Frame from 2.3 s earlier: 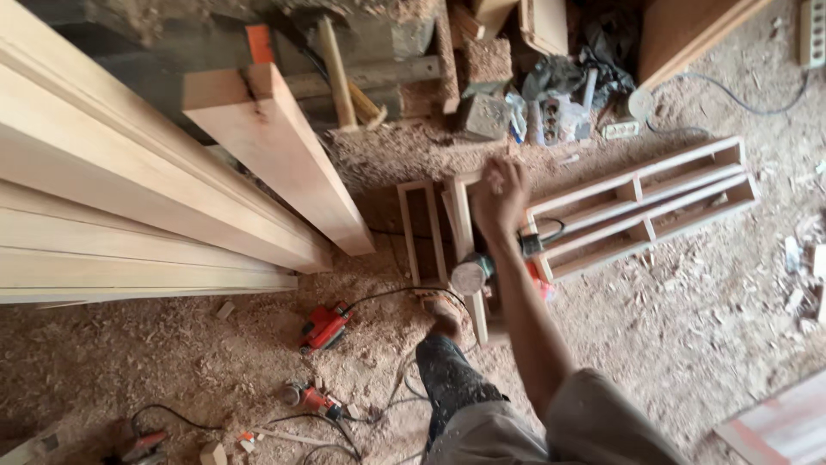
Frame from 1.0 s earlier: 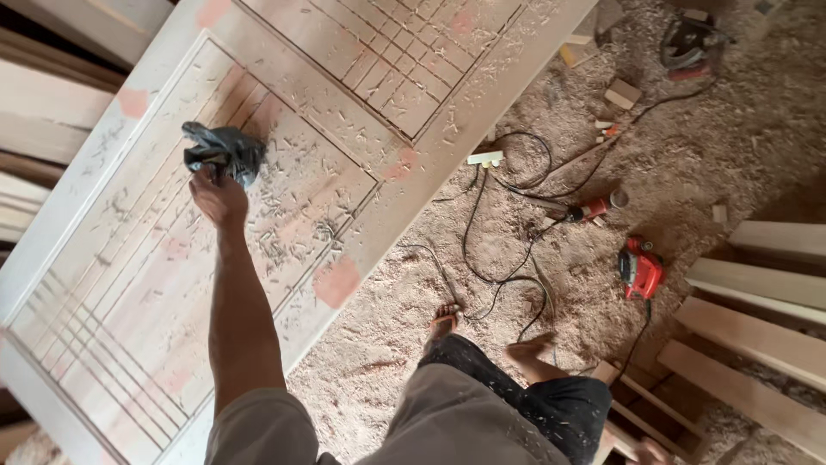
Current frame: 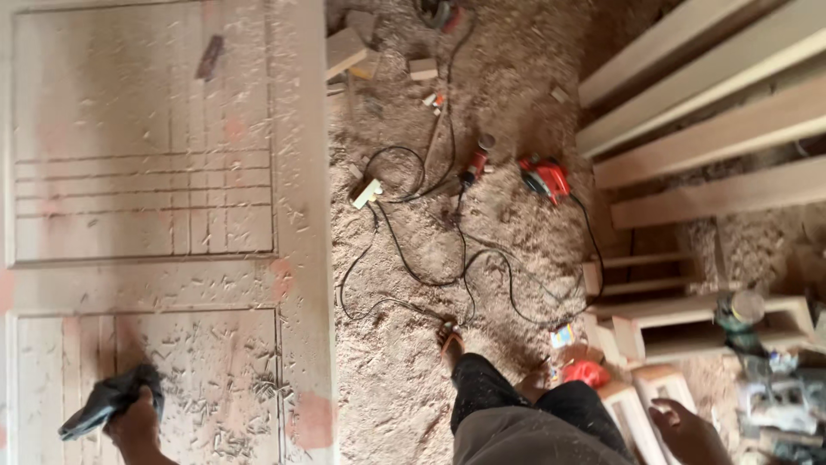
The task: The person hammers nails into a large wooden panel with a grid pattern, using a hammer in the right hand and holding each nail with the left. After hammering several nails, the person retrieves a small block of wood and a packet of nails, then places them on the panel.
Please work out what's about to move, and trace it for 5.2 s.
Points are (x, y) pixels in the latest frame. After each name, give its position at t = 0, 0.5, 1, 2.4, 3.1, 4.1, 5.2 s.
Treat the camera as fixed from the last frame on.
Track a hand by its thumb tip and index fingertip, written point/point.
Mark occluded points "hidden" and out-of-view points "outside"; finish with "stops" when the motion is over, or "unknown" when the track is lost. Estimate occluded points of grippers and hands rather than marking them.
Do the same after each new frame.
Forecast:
black plastic bag: (114, 399) (128, 402) (328, 325) outside hidden hidden hidden
blue and white plastic packet: (794, 371) (794, 371) (794, 371) (794, 371) (775, 365) (625, 333) (508, 262)
left hand: (150, 371)/(118, 396) (160, 382)/(142, 395) (348, 331)/(337, 324) outside (719, 421)/(702, 405) (599, 324)/(603, 325) (438, 369)/(440, 354)
right hand: (643, 402)/(648, 389) (624, 387)/(630, 375) (562, 384)/(558, 373) outside (777, 366)/(758, 365) (640, 349)/(631, 354) (527, 264)/(541, 255)

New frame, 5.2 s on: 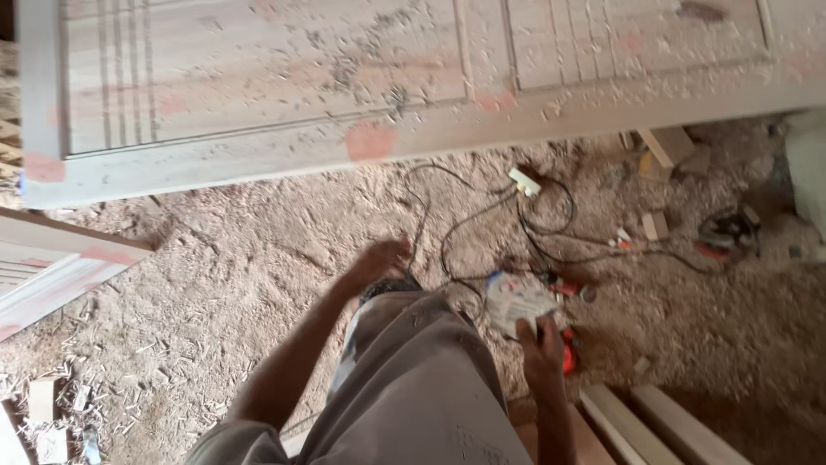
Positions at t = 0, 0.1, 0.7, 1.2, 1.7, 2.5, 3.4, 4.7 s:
blue and white plastic packet: (519, 304) (506, 295) (463, 284) (410, 279) (425, 272) (435, 274) (489, 251) (357, 19)
left hand: (403, 243)/(411, 246) (446, 281)/(449, 281) (417, 246)/(424, 255) (382, 245)/(381, 244) (411, 186)/(406, 178) (423, 242)/(423, 248) (457, 209)/(448, 229) (359, 68)/(377, 72)
right hand: (520, 322)/(531, 336) (510, 319)/(521, 333) (478, 328)/(492, 327) (426, 286)/(425, 276) (419, 266)/(424, 271) (438, 276)/(434, 277) (532, 261)/(525, 262) (395, 94)/(386, 77)

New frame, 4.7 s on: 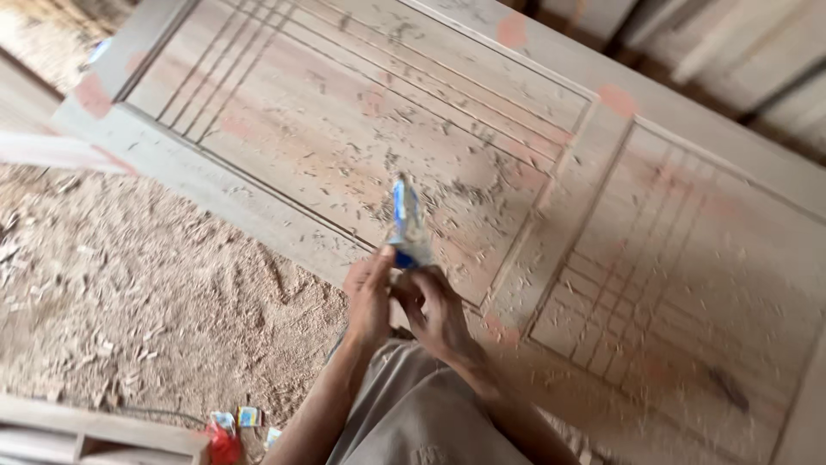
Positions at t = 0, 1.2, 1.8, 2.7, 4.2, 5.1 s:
blue and white plastic packet: (408, 223) (261, 132) (362, 194) (368, 190) (367, 181) (362, 186)
small wooden block: hidden hidden (464, 195) (411, 188) (412, 187) (392, 189)
left hand: (385, 253)/(399, 267) (242, 127)/(247, 125) (387, 150)/(386, 151) (392, 141)/(387, 142) (394, 136)/(399, 131) (377, 148)/(371, 150)
right hand: (403, 291)/(405, 273) (370, 163)/(373, 157) (448, 166)/(446, 166) (395, 169)/(385, 147) (382, 152)/(374, 136) (377, 169)/(357, 144)

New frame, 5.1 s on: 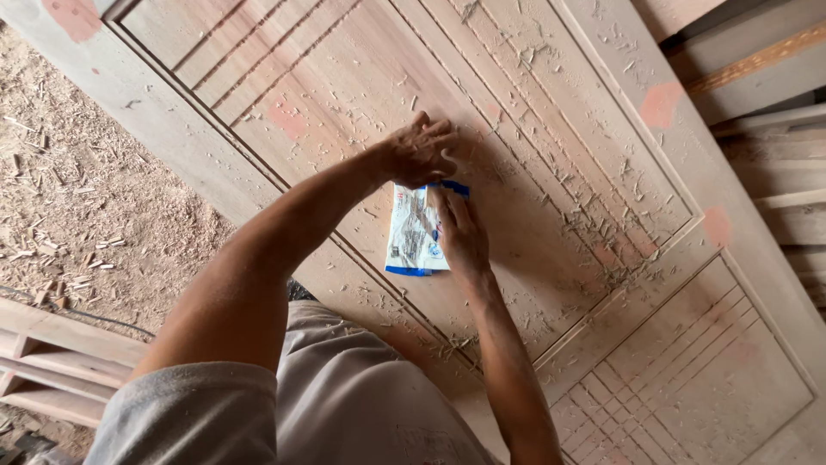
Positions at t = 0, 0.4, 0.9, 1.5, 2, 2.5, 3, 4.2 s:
small wooden block: (432, 196) (432, 193) (427, 239) (416, 188) (417, 230) (403, 189) (397, 213) (396, 270)
left hand: (449, 185)/(439, 179) (437, 190)/(432, 177) (441, 180)/(436, 180) (417, 178)/(415, 162) (408, 175)/(421, 145) (411, 178)/(402, 121) (421, 174)/(417, 135) (424, 172)/(425, 138)
right hand: (444, 217)/(435, 190) (443, 208)/(435, 181) (442, 253)/(429, 230) (432, 207)/(422, 181) (435, 248)/(421, 221) (416, 202)/(408, 179) (415, 232)/(399, 206) (410, 275)/(391, 263)

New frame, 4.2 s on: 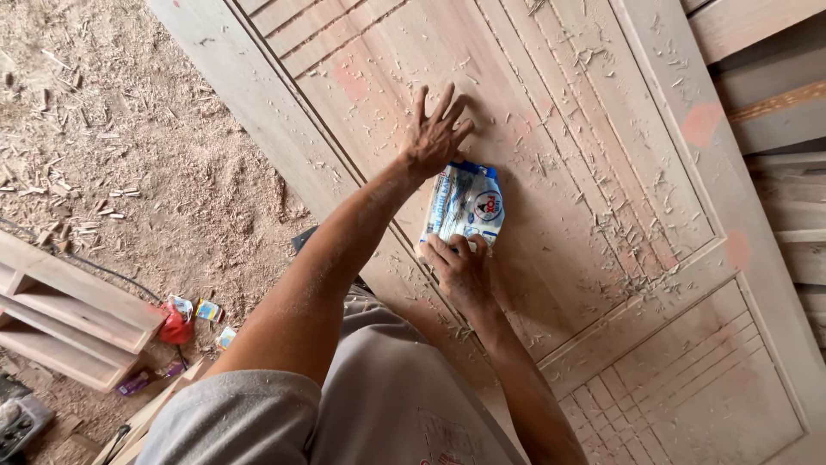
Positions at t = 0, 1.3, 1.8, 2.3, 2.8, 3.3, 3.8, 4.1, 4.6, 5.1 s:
blue and white plastic packet: (463, 211) (484, 222) (493, 207) (493, 209) (490, 213) (492, 218) (488, 221) (483, 225) (485, 223) (469, 238)
small wooden block: (427, 248) (526, 238) (454, 215) (460, 229) (463, 241) (484, 245) (504, 253) (495, 263) (500, 286) (505, 309)
left hand: (462, 160)/(469, 127) (520, 169)/(527, 163) (448, 199)/(474, 202) (459, 205)/(472, 200) (452, 218)/(475, 201) (457, 220)/(476, 202) (448, 209)/(475, 202) (441, 203)/(471, 199) (437, 246)/(470, 235) (461, 226)/(464, 222)
right hand: (440, 255)/(424, 240) (524, 250)/(522, 238) (469, 228)/(457, 208) (475, 238)/(460, 226) (481, 251)/(464, 239) (498, 251)/(484, 235) (509, 256)/(502, 240) (500, 264)/(501, 249) (503, 291)/(514, 276) (493, 253)/(496, 252)

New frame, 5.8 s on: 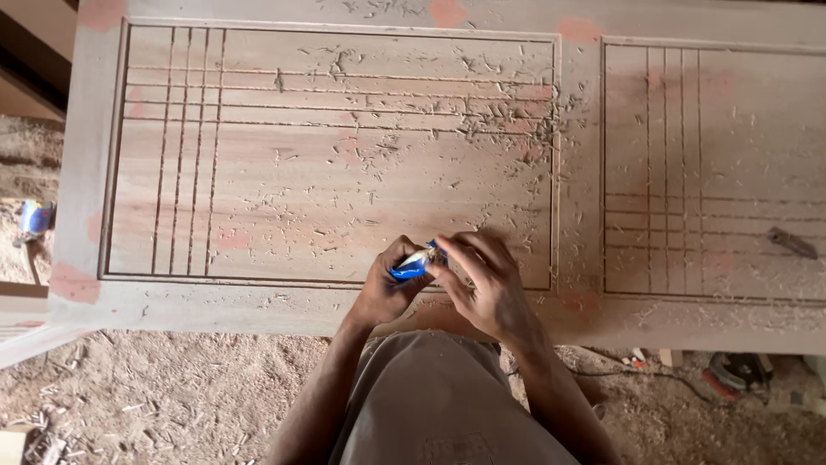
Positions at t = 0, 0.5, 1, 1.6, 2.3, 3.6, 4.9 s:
blue and white plastic packet: (413, 265) (412, 296) (430, 338) (460, 453) outside outside outside
left hand: (433, 277)/(424, 265) (431, 310)/(421, 297) (441, 347)/(438, 312) outside/(451, 455) outside outside outside
right hand: (436, 270)/(442, 245) (439, 288)/(437, 271) (466, 323)/(468, 312) (602, 443)/(602, 433) outside outside outside

